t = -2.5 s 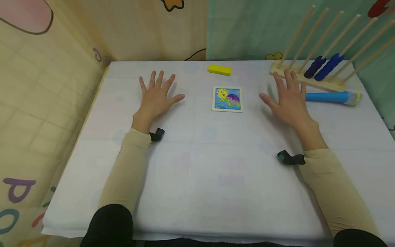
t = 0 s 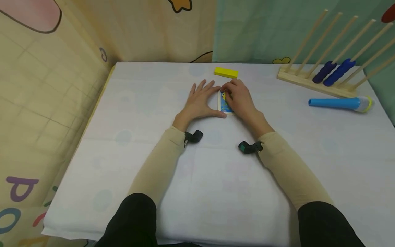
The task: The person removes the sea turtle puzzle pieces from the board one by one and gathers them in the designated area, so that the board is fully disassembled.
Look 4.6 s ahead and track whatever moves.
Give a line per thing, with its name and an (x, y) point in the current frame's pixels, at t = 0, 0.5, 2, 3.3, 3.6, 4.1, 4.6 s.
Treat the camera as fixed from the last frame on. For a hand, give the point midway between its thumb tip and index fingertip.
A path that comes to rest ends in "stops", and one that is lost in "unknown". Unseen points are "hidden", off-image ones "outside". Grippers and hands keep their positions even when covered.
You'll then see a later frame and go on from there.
right hand: (222, 90) (224, 89) (223, 89) (230, 89) (230, 89) (231, 87) (225, 91)

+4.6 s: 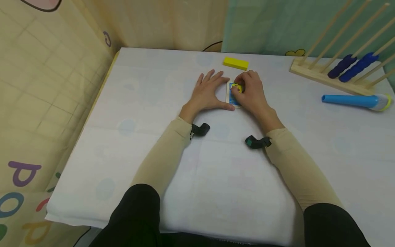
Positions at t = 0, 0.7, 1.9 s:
blue and yellow corner puzzle piece (turtle head): (236, 87) (238, 88) (268, 83)
right hand: (234, 83) (235, 87) (272, 75)

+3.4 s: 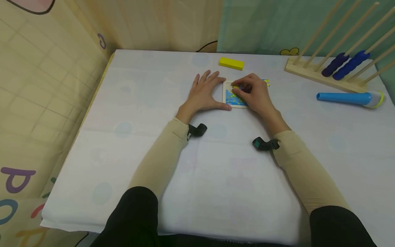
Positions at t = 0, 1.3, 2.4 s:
yellow and blue edge puzzle piece: (237, 87) (239, 86) (272, 77)
right hand: (233, 86) (233, 83) (275, 67)

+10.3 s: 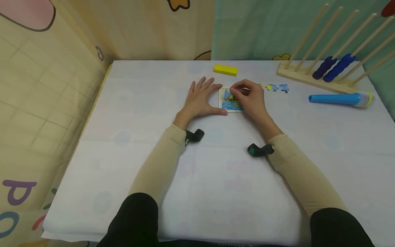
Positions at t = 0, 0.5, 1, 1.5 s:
blue edge puzzle piece with yellow-green flipper: (229, 95) (248, 93) (259, 97) (260, 97)
right hand: (231, 87) (252, 85) (262, 88) (264, 88)

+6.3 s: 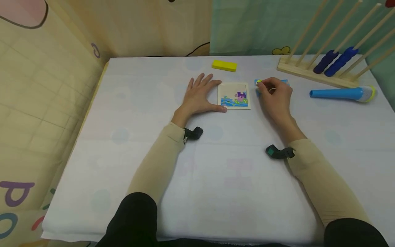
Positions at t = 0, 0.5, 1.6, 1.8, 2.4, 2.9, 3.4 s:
purple and pink edge puzzle piece (turtle shell): (242, 96) (242, 96) (243, 93) (244, 93) (257, 85) (281, 90) (286, 93)
right hand: (260, 81) (240, 90) (239, 90) (242, 89) (259, 80) (290, 81) (295, 81)

